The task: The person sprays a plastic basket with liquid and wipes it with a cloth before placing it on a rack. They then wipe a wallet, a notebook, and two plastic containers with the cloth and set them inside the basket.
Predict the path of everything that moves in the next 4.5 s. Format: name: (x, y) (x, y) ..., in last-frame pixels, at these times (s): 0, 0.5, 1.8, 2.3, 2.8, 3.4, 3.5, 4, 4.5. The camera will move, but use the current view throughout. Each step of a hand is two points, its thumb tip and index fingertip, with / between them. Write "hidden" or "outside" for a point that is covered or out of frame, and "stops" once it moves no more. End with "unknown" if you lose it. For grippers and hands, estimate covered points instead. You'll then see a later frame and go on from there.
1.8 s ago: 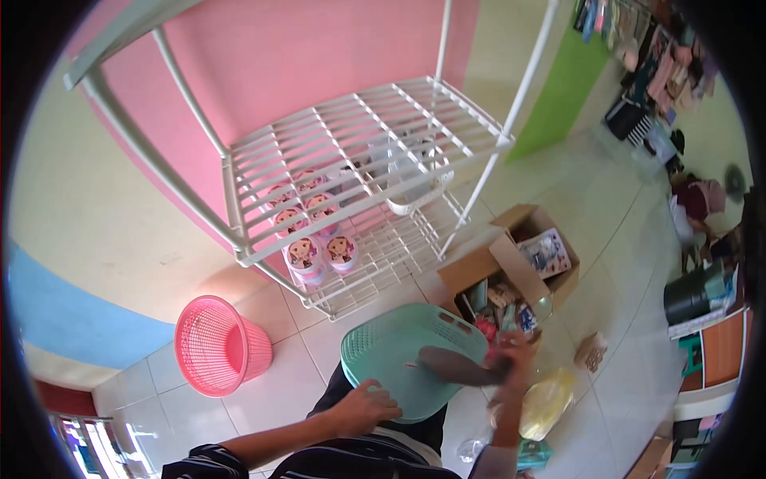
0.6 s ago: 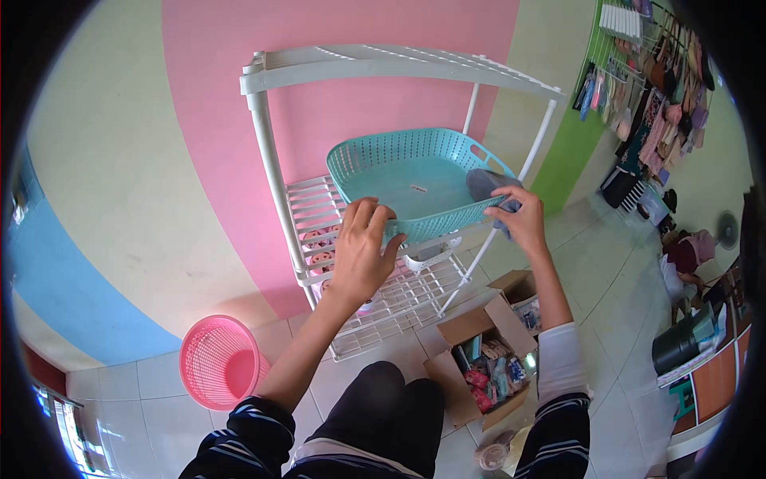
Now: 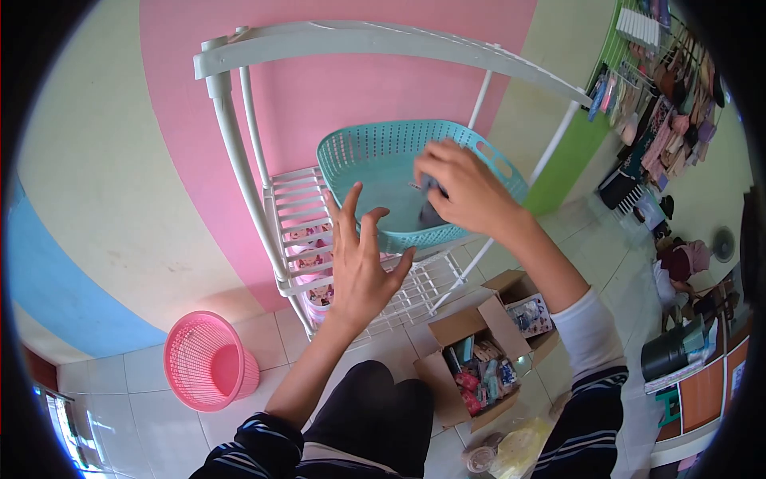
teal plastic basket: (413, 187) (417, 182) (406, 203) stops
gray cloth: (432, 208) (383, 222) (466, 398) (466, 398) (430, 439) (452, 358) (437, 366) (377, 437) (368, 443)
black wallet with flower: (451, 360) (451, 360) (455, 353) (446, 377) (436, 367) (428, 382) (433, 355) (406, 395) (495, 204)
left hand: (402, 249)/(384, 212) (401, 248)/(357, 184) (412, 357)/(413, 322) (439, 374)/(441, 378) (421, 356)/(441, 364) (418, 368)/(437, 373) (408, 357)/(431, 364) (412, 377)/(413, 399) (392, 403)/(402, 414)
right hand: (436, 192)/(428, 178) (365, 212)/(355, 198) (452, 361)/(461, 356) (465, 380)/(462, 372) (432, 436)/(430, 439) (451, 364)/(457, 357) (438, 374)/(441, 364) (431, 397)/(450, 382) (527, 194)/(527, 175)

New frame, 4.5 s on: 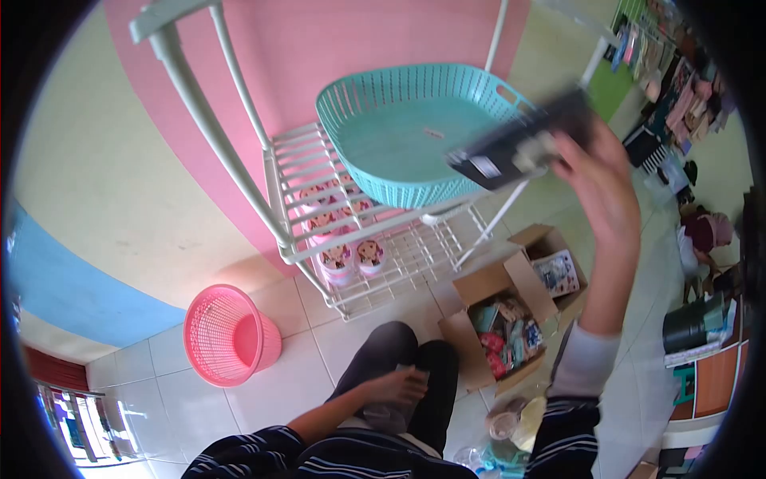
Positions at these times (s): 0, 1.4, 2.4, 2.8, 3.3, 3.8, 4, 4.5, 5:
gray cloth: (390, 411) (393, 407) (392, 407) (392, 407) (394, 406) (400, 399) (401, 400) (409, 390) (407, 391)
black wallet with flower: (524, 144) (357, 86) (359, 81) (349, 84) stops
teal wallet with flower: (486, 319) (486, 319) (486, 319) (486, 319) (486, 319) (486, 319) (486, 319) (489, 316) (418, 334)
right hand: (561, 134)/(558, 113) (368, 101)/(371, 93) (361, 56)/(342, 48) (352, 71)/(338, 39) (363, 117)/(389, 75) (572, 247)/(572, 242) (494, 322)/(503, 324) (507, 319)/(512, 310) (415, 389)/(430, 368)

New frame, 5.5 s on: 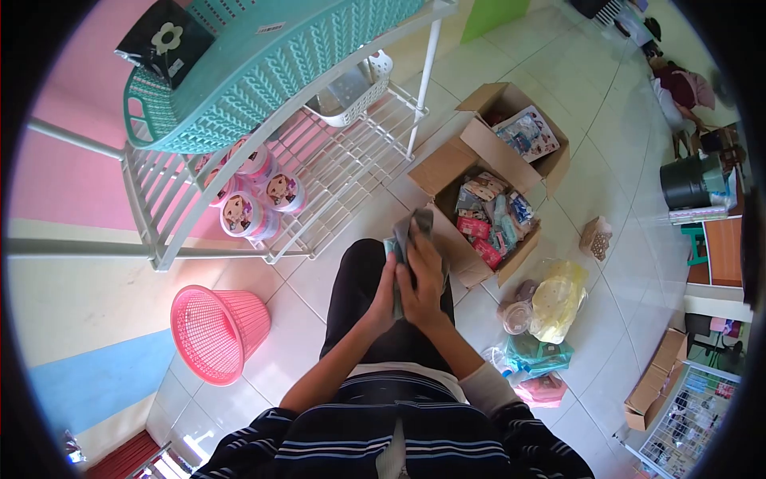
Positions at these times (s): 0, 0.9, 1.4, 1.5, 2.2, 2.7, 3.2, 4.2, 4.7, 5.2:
gray cloth: (418, 243) (390, 324) (390, 324) (390, 324) (390, 324) (390, 324) (390, 324) (380, 320) (416, 248) (425, 272)
teal wallet with flower: (394, 263) (323, 258) (181, 14) (177, 26) (170, 41) (157, 41) stops
triangle-patterned wallet with brown strap: (485, 187) (485, 187) (485, 187) (485, 187) (485, 187) (485, 187) (485, 187) (410, 235) (398, 275) (418, 319)
left hand: (394, 256)/(416, 256) (361, 300)/(325, 187) (157, 41)/(118, 39) (156, 54)/(119, 52) (154, 68)/(107, 65) (110, 80)/(65, 88) (482, 209)/(471, 195) (407, 238)/(406, 235) (413, 279)/(407, 250) (421, 314)/(429, 299)
right hand: (407, 258)/(412, 236) (391, 267)/(395, 199) (218, 23)/(223, 1) (215, 30)/(217, 11) (203, 44)/(202, 28) outside (498, 205)/(500, 208) (387, 327)/(388, 305) (422, 266)/(421, 243) (425, 287)/(438, 261)

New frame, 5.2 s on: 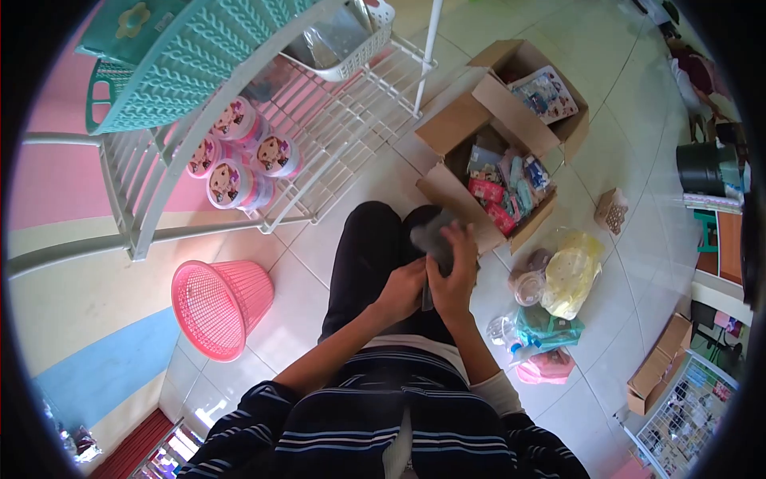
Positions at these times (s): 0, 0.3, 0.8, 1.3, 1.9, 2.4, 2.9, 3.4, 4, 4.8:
gray cloth: (434, 239) (451, 283) (435, 299) (413, 308) stops
triangle-patterned wallet with brown strap: (426, 290) (431, 276) (418, 293) (378, 234) hidden hidden (133, 9) (128, 28) (128, 31) (134, 24)
left hand: (429, 285)/(438, 268) (427, 307)/(437, 298) (408, 299)/(413, 281) (371, 222)/(363, 199) unknown
right hand: (434, 257)/(449, 228) (449, 269)/(449, 246) (441, 306)/(437, 281) (424, 261)/(435, 226) unknown

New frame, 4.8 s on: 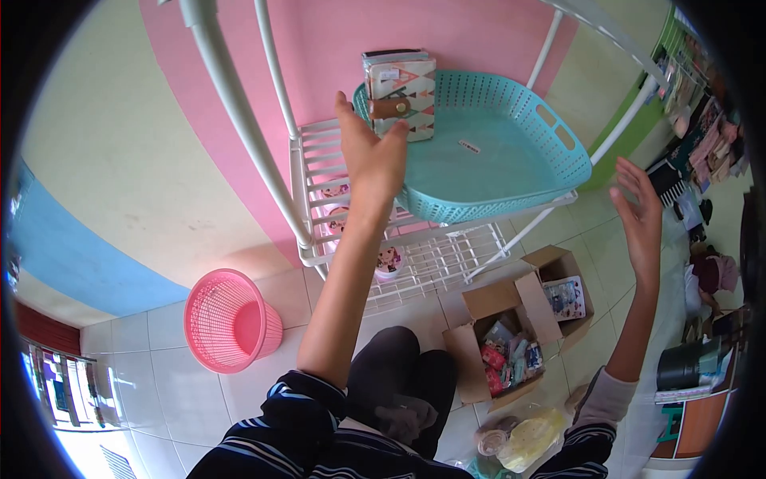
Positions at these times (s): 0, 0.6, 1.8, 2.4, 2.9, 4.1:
gray cloth: (406, 418) (406, 418) (406, 418) (413, 412) (462, 359) (459, 406)
lilac wallet with flower: hidden hidden (453, 359) (415, 356) (445, 343) (447, 377)
left hand: (400, 122)/(339, 98) (471, 321)/(478, 292) (453, 316)/(466, 336) (418, 362)/(422, 346) (460, 375)/(455, 320) (454, 381)/(436, 354)
right hand: (614, 191)/(620, 162) (526, 359)/(530, 356) (475, 373)/(476, 368) (418, 410)/(421, 403) (455, 376)/(473, 341) (482, 371)/(454, 362)

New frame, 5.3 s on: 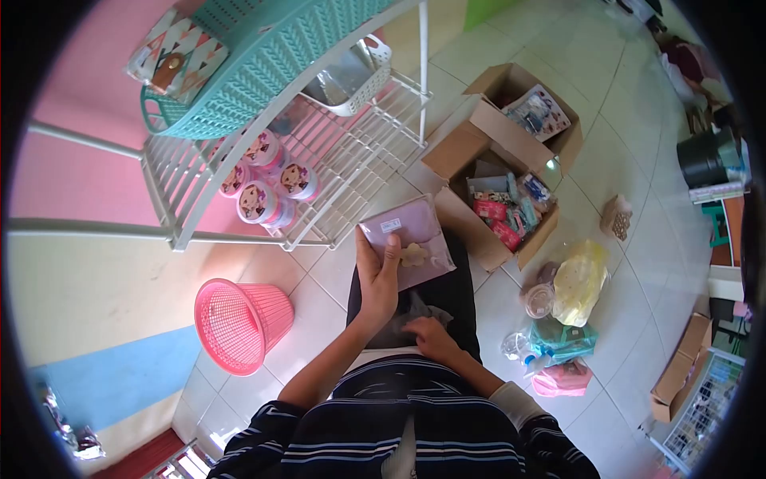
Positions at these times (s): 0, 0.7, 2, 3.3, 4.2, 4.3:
gray cloth: (413, 323) (421, 320) (421, 320) (421, 320) (431, 252) (447, 248)
lilac wallet with flower: (407, 244) (266, 15) (179, 60) stops
clear round lidded container: (539, 301) (539, 301) hidden (442, 269) (410, 234) (411, 235)
left hand: (393, 237)/(374, 213) (215, 149)/(176, 104) (136, 159)/(111, 159) (442, 304)/(451, 250) (382, 249)/(386, 219) (391, 252)/(380, 209)
right hand: (419, 334)/(403, 325) outside (485, 49)/(495, 45) (443, 300)/(461, 247) (415, 264)/(435, 221) (439, 257)/(449, 219)

